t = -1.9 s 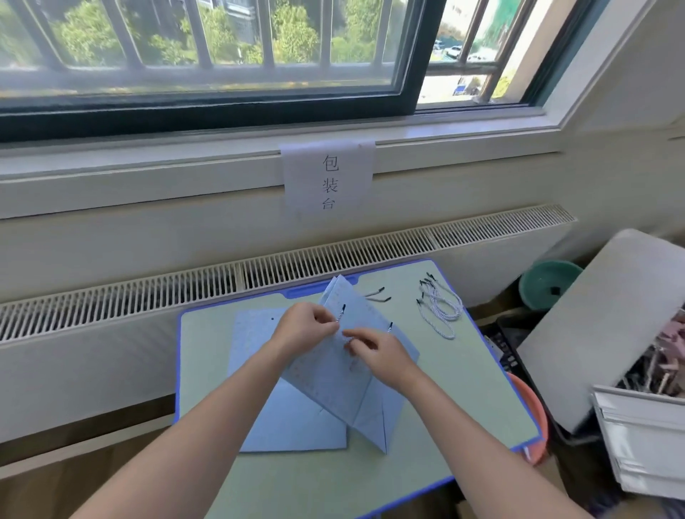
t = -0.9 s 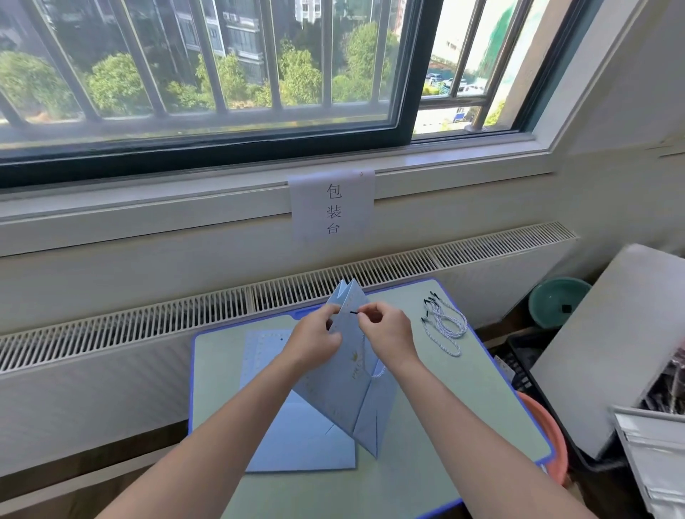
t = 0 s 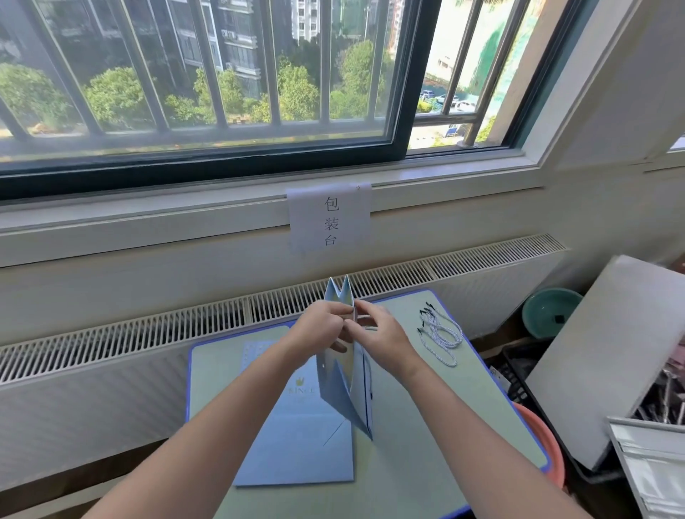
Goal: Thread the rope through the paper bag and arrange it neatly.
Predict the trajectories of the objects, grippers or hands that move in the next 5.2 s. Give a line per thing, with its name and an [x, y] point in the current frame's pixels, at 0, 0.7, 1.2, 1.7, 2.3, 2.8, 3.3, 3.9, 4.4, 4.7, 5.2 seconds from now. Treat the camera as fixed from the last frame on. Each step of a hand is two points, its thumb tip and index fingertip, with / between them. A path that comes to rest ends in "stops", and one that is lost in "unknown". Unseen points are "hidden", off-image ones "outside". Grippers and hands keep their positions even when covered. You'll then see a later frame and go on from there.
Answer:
light blue paper bag: [347, 364] [355, 368] [358, 367] [350, 380] [347, 365] [345, 361] [348, 354] [360, 351] [384, 338] [398, 353] [381, 401]
white rope with black tips: [366, 358] [381, 353] [378, 332] [362, 341] [367, 320] [362, 321] [360, 321] [382, 319] [405, 297] hidden hidden
left hand: [336, 328]/[362, 314] [346, 324]/[344, 336] [354, 326]/[356, 335] [328, 329]/[322, 337] [327, 334]/[339, 328] [334, 333]/[345, 324] [333, 333]/[344, 333] [356, 346]/[350, 352] [345, 309]/[376, 311] [393, 308]/[393, 309] [370, 318]/[365, 326]
right hand: [342, 321]/[349, 304] [375, 331]/[366, 310] [376, 328]/[369, 311] [382, 366]/[376, 367] [364, 353]/[358, 350] [352, 354]/[350, 355] [343, 352]/[347, 359] [372, 350]/[376, 352] [410, 322]/[406, 305] [426, 299]/[414, 301] [406, 326]/[397, 325]

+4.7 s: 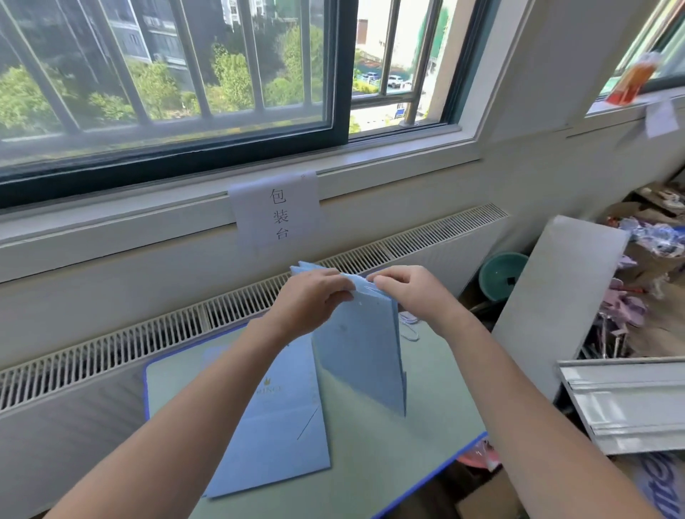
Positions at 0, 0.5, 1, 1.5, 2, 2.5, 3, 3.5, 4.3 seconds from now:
light blue paper bag: [355, 337] [348, 385] [329, 382] [324, 386] [319, 382] [318, 387] [316, 383] [333, 373] [342, 366]
white rope with black tips: hidden hidden [340, 312] [342, 314] [351, 308] [332, 323] [331, 316] [339, 325] [356, 347]
left hand: [346, 293]/[347, 295] [329, 307]/[324, 315] [303, 317]/[305, 325] [299, 320]/[300, 330] [302, 315]/[309, 321] [304, 326]/[321, 321] [315, 320]/[335, 317] [312, 315]/[335, 316] [327, 357]/[325, 369]
right hand: [376, 280]/[365, 284] [365, 309]/[356, 309] [358, 317]/[355, 316] [358, 314]/[359, 316] [353, 311]/[347, 298] [331, 322]/[330, 324] [327, 318]/[327, 317] [326, 333]/[327, 309] [353, 325]/[347, 313]

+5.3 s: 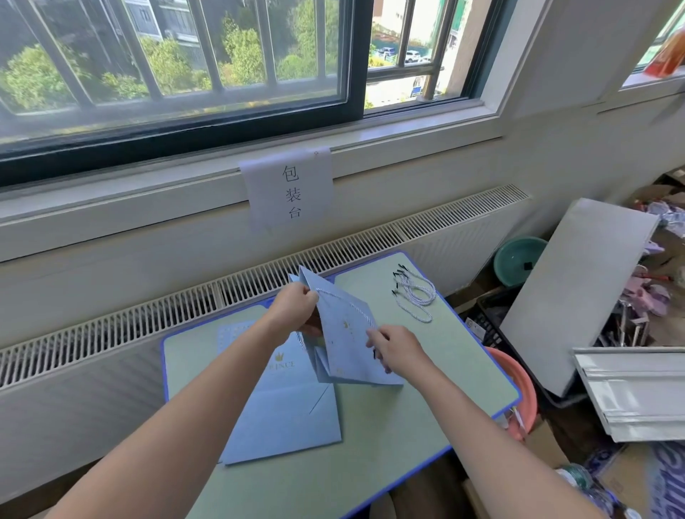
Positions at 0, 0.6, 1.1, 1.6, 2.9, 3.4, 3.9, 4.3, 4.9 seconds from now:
light blue paper bag: [345, 334] [340, 328] [340, 326] [338, 317] [362, 303] [360, 305] [356, 304] stops
white rope with black tips: [353, 306] [340, 303] [341, 302] [349, 299] [389, 299] [389, 295] [389, 291] [404, 293] [367, 310]
left hand: [313, 296]/[321, 307] [313, 305]/[321, 299] [315, 303]/[328, 305] [319, 296]/[332, 303] [334, 286]/[346, 272] [342, 281]/[342, 275] [324, 281]/[333, 270] [308, 277]/[315, 266] [339, 271]/[342, 262]
right hand: [371, 331]/[370, 349] [342, 338]/[342, 337] [344, 334]/[341, 339] [332, 326]/[342, 324] [382, 304]/[376, 293] [373, 300]/[369, 297] [389, 279]/[384, 283] [419, 304]/[411, 300] [361, 277]/[369, 290]

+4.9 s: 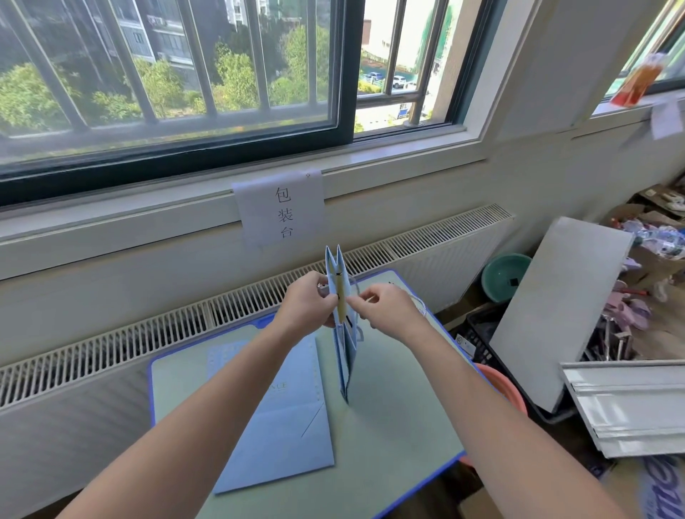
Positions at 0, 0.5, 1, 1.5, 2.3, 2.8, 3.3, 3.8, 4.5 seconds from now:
light blue paper bag: [344, 321] [362, 323] [365, 324] [374, 324] [393, 273] [381, 354] [378, 388] [371, 389] [371, 386]
white rope with black tips: hidden [323, 322] [351, 323] [375, 335] hidden hidden hidden hidden hidden
white rope with black tips: [359, 330] hidden hidden hidden hidden [372, 337] [385, 359] [382, 368] [370, 365]
left hand: [331, 291]/[333, 282] [321, 341]/[316, 345] [334, 298]/[339, 286] [353, 279]/[336, 260] [404, 319]/[388, 277] [334, 299]/[336, 298] [366, 360]/[360, 349] [367, 367]/[360, 359] [391, 408]/[378, 379]
right hand: [353, 297]/[360, 310] [395, 302]/[402, 306] [388, 294]/[396, 307] [397, 277]/[398, 289] [408, 275]/[404, 281] [402, 299]/[407, 292] [401, 345]/[397, 331] [393, 377]/[388, 362] [396, 380]/[420, 370]

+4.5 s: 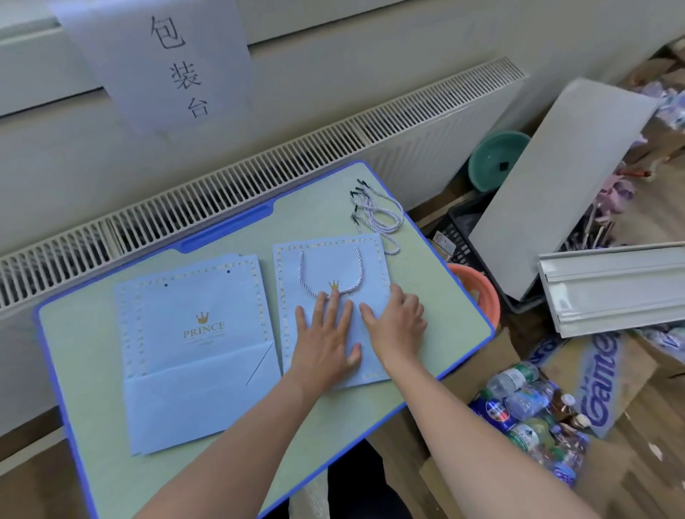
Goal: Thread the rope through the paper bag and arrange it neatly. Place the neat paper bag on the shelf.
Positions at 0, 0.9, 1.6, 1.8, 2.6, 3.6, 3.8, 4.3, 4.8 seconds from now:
light blue paper bag: [334, 312] [239, 244] outside hidden hidden hidden hidden hidden hidden
white rope with black tips: [333, 289] [216, 209] outside hidden hidden hidden hidden hidden hidden
left hand: [357, 340]/[343, 304] [180, 247]/[118, 222] unknown
right hand: [364, 305]/[394, 290] [292, 202]/[304, 205] outside unknown

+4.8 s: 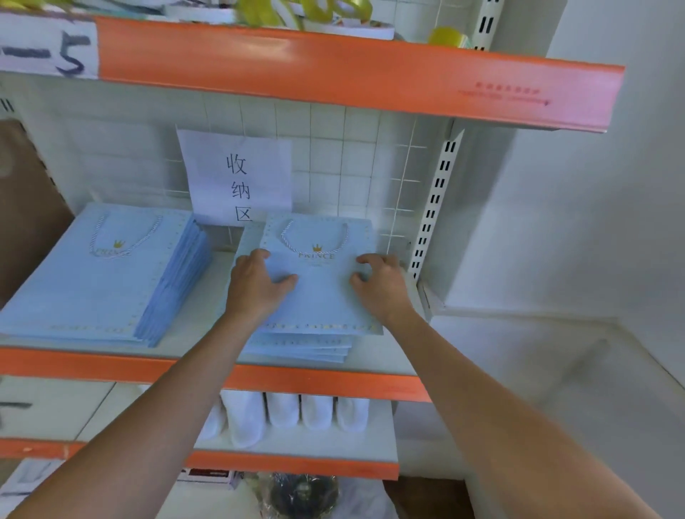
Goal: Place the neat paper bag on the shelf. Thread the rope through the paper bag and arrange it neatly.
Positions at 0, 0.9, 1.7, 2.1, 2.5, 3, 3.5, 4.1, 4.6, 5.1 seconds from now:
light blue paper bag: [318, 274] [292, 289] [292, 291] hidden hidden hidden hidden hidden hidden hidden
white rope with black tips: [314, 250] [290, 267] [294, 265] hidden hidden hidden hidden hidden hidden hidden
left hand: [297, 276]/[270, 254] [277, 289]/[240, 265] [454, 394]/[443, 368] outside unknown
right hand: [360, 272]/[360, 258] [327, 296]/[336, 277] [520, 412]/[530, 403] outside unknown

